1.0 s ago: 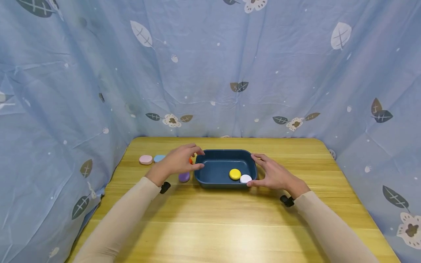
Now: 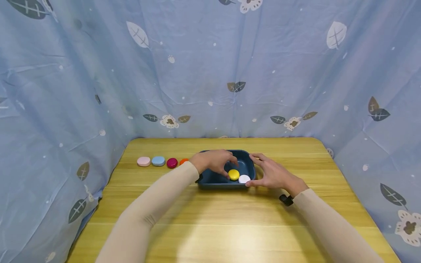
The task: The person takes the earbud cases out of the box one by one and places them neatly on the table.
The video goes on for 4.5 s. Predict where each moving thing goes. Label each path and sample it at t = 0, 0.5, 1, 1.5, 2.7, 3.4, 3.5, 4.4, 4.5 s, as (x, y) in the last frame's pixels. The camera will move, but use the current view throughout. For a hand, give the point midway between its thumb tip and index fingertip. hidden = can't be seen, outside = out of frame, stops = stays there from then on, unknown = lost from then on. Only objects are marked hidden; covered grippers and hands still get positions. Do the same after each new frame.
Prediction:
yellow earbud case: (234, 175) (234, 174) (233, 171) (220, 164) (168, 173) (168, 176) stops
left hand: (232, 174) (234, 177) (233, 173) (220, 167) (168, 176) (167, 177) (168, 177) (198, 163) (207, 162)

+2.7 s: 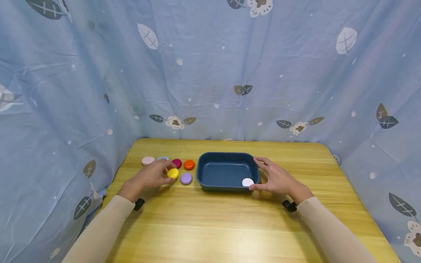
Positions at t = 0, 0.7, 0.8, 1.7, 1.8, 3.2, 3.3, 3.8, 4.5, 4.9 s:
white earbud case: (247, 183) (247, 183) (247, 183) (247, 183) (247, 183) (247, 183) (248, 182) (247, 181) (232, 166) (211, 161)
left hand: (173, 176) (172, 178) (172, 177) (203, 165) (212, 164) (247, 183) (246, 183) (245, 183) (230, 169) (208, 163)

